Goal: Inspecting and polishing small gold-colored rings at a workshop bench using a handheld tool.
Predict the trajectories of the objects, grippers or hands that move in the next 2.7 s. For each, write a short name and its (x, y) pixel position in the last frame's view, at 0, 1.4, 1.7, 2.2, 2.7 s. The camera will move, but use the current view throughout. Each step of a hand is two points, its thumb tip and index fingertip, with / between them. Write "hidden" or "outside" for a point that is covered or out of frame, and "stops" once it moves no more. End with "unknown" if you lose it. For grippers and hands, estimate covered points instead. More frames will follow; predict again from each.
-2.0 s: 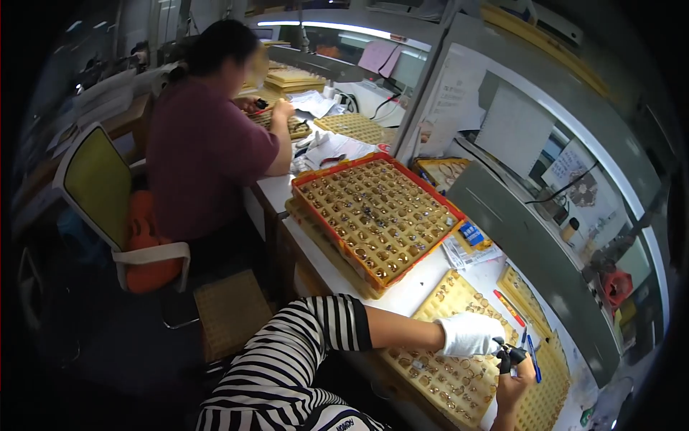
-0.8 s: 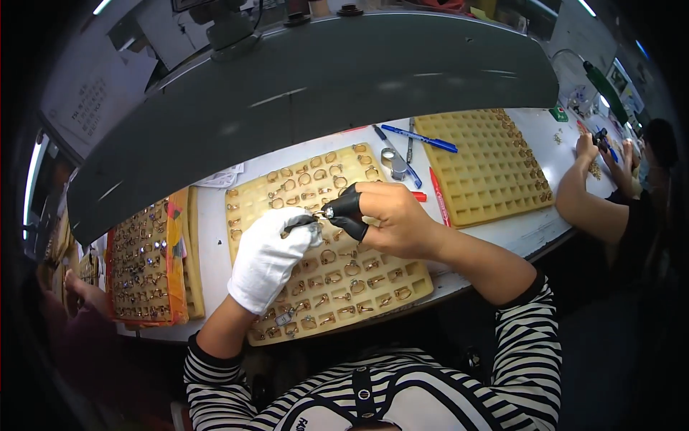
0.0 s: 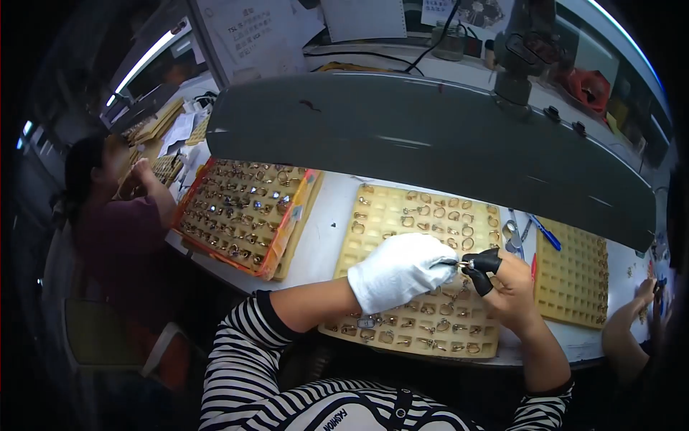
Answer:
gold ring with gemstone: (463, 264) (453, 266) (456, 276) (452, 277) (445, 271)
metal jeweler's loupe: (512, 236) hidden (458, 292) (450, 289) (514, 264)
left hand: (445, 273)/(449, 265) (426, 284)/(443, 265) (430, 296)/(446, 273) (427, 293)/(445, 276) (426, 279)/(442, 269)
right hand: (474, 273)/(472, 263) (503, 268)/(508, 260) (478, 298)/(489, 300) (476, 306)/(493, 310) (511, 259)/(522, 264)

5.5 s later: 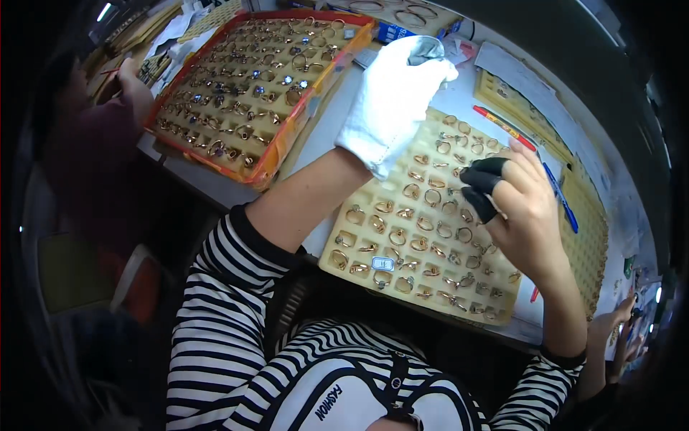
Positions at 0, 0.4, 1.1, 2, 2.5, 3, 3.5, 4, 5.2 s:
gold ring with gemstone: (453, 191) (467, 197) (498, 212) (484, 209) (483, 209) (483, 214) (484, 214) (486, 209) (481, 214)
left hand: (445, 67)/(447, 66) (452, 75)/(446, 64) (497, 215)/(492, 200) (460, 217)/(476, 213) (474, 213)/(482, 210) (481, 220)/(480, 211) (470, 215)/(476, 212) (482, 220)/(478, 215) (452, 215)/(468, 203)
right hand: (483, 195)/(477, 179) (383, 280)/(388, 272) (517, 237)/(533, 256) (511, 230)/(517, 229) (500, 214)/(491, 201) (500, 225)/(486, 209) (502, 222)/(495, 203) (512, 228)/(517, 226) (503, 213)/(488, 218)

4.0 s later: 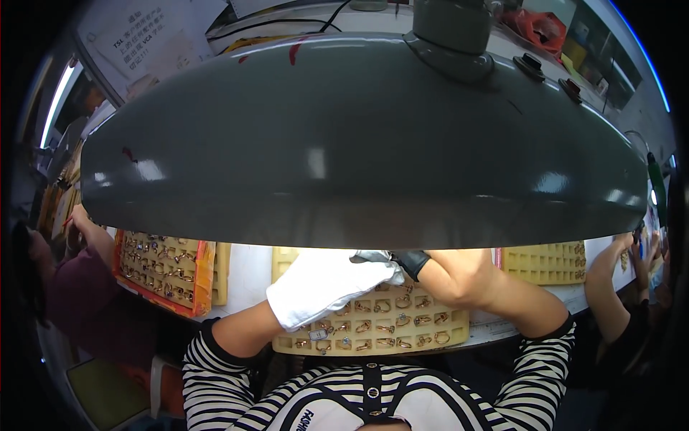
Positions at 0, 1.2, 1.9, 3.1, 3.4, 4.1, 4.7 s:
left hand: (385, 270)/(389, 259) (362, 272)/(376, 251) (368, 273)/(388, 259) (383, 281)/(384, 262) (383, 270)/(383, 260) (361, 276)/(382, 249) (380, 274)/(385, 262)
right hand: (424, 259)/(426, 258) (408, 251)/(398, 259) (407, 273)/(394, 262) (409, 261)/(391, 248) (418, 265)/(413, 256) (408, 246)/(408, 274) (407, 278)/(395, 265)

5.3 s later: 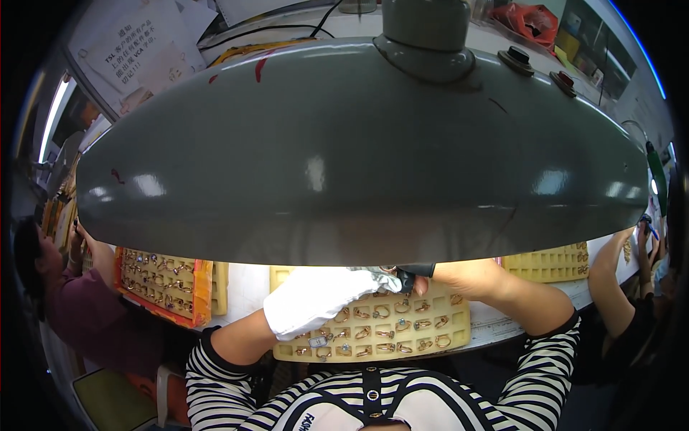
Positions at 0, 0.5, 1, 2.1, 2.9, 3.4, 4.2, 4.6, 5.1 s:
gold ring with gemstone: (388, 268) hidden hidden (405, 251) (415, 239) (393, 252) (387, 266) stops
left hand: (367, 282)/(381, 274) (372, 277)/(385, 272) (378, 269)/(393, 273) (393, 279)/(388, 276) (392, 267)/(392, 261) (372, 257)/(385, 265) (381, 283)/(390, 270) (374, 281)/(387, 272) (359, 285)/(383, 261)
right hand: (416, 265)/(412, 286) (413, 264)/(409, 287) (413, 266)/(403, 282) (416, 258)/(412, 250) (433, 242)/(428, 232) (413, 260)/(406, 252) (410, 268)/(402, 265) (432, 278)/(434, 278) (433, 274)/(436, 275)

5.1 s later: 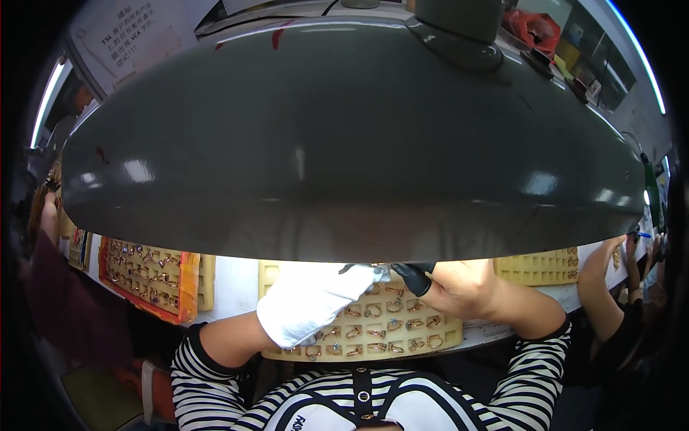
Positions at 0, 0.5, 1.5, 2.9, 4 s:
right hand: (428, 273)/(431, 275) (425, 272)/(411, 262) (426, 277)/(424, 271) (417, 271)/(421, 273) (399, 263)/(384, 269)

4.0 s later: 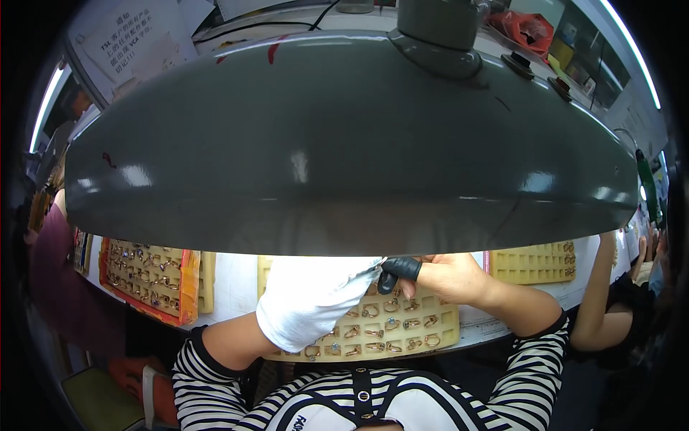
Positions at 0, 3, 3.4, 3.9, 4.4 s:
gold ring: hidden (354, 237) (379, 248) (375, 263) (380, 261)
left hand: (357, 289)/(373, 264) (329, 234)/(338, 215) (367, 262)/(372, 254) (372, 273)/(371, 262) (367, 278)/(379, 262)
right hand: (394, 263)/(380, 270) (377, 251)/(365, 237) (407, 251)/(411, 250) (418, 266)/(409, 264) (400, 262)/(394, 255)

